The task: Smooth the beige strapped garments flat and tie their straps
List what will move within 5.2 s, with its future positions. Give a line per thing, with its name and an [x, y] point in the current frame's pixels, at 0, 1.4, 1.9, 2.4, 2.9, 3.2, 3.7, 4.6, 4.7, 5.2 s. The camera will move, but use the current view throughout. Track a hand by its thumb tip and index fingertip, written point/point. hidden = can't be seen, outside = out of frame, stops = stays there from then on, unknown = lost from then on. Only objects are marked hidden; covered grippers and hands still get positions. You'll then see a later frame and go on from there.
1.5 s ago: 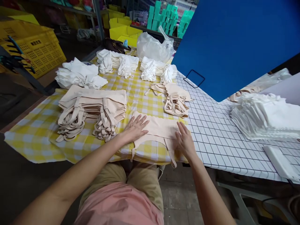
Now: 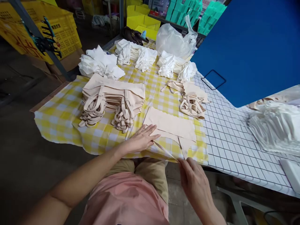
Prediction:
left hand: [151, 143]/[159, 136] [159, 143]/[157, 146] [162, 133]/[165, 131] [164, 131]/[163, 136] [158, 129]/[158, 128] [160, 126]/[158, 128] [161, 126]/[160, 127] [161, 130]/[161, 130] [160, 130]/[161, 130] [158, 128]/[160, 129]
right hand: [180, 164]/[176, 162] [175, 130]/[173, 132] [169, 134]/[168, 135] [165, 132]/[165, 130] [165, 127]/[165, 131] [166, 128]/[165, 129] [167, 130]/[164, 129] [166, 133]/[163, 133] [164, 134]/[161, 136] [161, 134]/[160, 136]

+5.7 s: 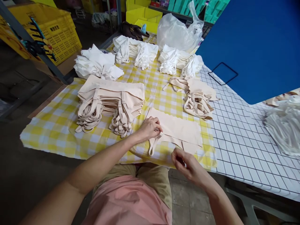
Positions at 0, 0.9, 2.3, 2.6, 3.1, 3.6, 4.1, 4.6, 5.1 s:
beige strapped garment: [174, 129] [174, 130] [185, 128] [239, 119] hidden hidden hidden [107, 88] [115, 88]
left hand: [159, 131]/[162, 133] [150, 154]/[151, 155] [158, 115]/[154, 115] [176, 93]/[168, 89] [182, 53]/[167, 54] outside/[92, 18] outside/[26, 10] [90, 75]/[86, 81] [91, 77]/[92, 79]
right hand: [175, 161]/[176, 166] [162, 140]/[157, 129] [202, 125]/[204, 126] [277, 114]/[249, 110] outside/[298, 75] [272, 21]/[235, 44] outside/[165, 30] [135, 82]/[143, 91] [140, 88]/[140, 91]

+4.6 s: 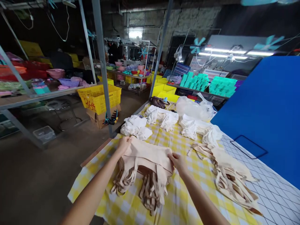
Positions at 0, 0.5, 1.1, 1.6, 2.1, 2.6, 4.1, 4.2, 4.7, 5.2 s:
beige strapped garment: [228, 162] [228, 162] [227, 162] [222, 162] [213, 203] outside [203, 224] outside [240, 221] [243, 224]
left hand: [134, 138]/[130, 143] [133, 138]/[132, 138] [173, 178]/[176, 171] [192, 196]/[198, 194] [206, 204]/[199, 201] [220, 223]/[217, 222] outside [223, 221]/[209, 222] [198, 184]/[190, 183] [212, 190]/[197, 190]
right hand: [168, 151]/[173, 160] [169, 153]/[168, 155] [231, 171]/[230, 168] [240, 162]/[235, 166] outside [201, 185]/[195, 175] outside outside outside outside

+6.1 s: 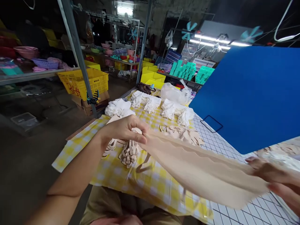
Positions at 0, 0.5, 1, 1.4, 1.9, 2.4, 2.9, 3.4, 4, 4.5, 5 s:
beige strapped garment: [199, 170] [216, 189] [175, 177] [169, 167] [168, 164] [168, 165] [171, 165] [173, 165] [170, 163] stops
left hand: [150, 142]/[143, 143] [157, 161]/[153, 164] [155, 152]/[153, 155] [154, 144]/[155, 146] [155, 165]/[157, 155] [160, 172]/[161, 160] [170, 174]/[169, 159] [170, 175]/[168, 159] [185, 206]/[187, 187] [189, 213]/[187, 188] [186, 215]/[187, 189]

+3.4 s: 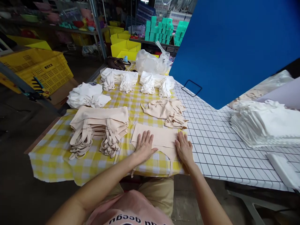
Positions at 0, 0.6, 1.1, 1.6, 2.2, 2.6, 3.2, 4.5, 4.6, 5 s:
beige strapped garment: [159, 139] [156, 139] [155, 140] [155, 139] [157, 139] [157, 139] [157, 138] [154, 136] stops
left hand: [157, 149]/[154, 135] [173, 169]/[173, 153] [176, 173]/[173, 154] [174, 175]/[174, 155] [180, 158]/[181, 164] [174, 157]/[173, 163] [168, 154]/[167, 159] [168, 142]/[164, 144] stops
right hand: [176, 141]/[177, 133] [170, 176]/[169, 177] [199, 185]/[194, 184] [207, 172]/[201, 167] [181, 161]/[182, 172] [180, 162]/[178, 161] [173, 156]/[170, 158] [166, 139]/[165, 142] stops

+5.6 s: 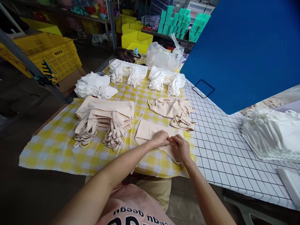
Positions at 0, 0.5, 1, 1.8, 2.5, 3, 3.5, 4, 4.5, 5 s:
left hand: [171, 142]/[168, 144] [172, 142]/[169, 143] [166, 151]/[170, 145] [148, 156]/[151, 143] [148, 155]/[151, 143] [153, 151]/[153, 154] [150, 150]/[145, 153] [150, 142]/[151, 141] [151, 137]/[150, 138] [152, 136]/[150, 137]
right hand: [171, 139]/[168, 141] [173, 141]/[174, 144] [180, 172]/[181, 168] [128, 178]/[129, 187] [160, 157]/[156, 160] [151, 151]/[154, 162] [150, 154]/[148, 153] [155, 141]/[154, 144] [153, 135]/[152, 138] [153, 134]/[150, 136]

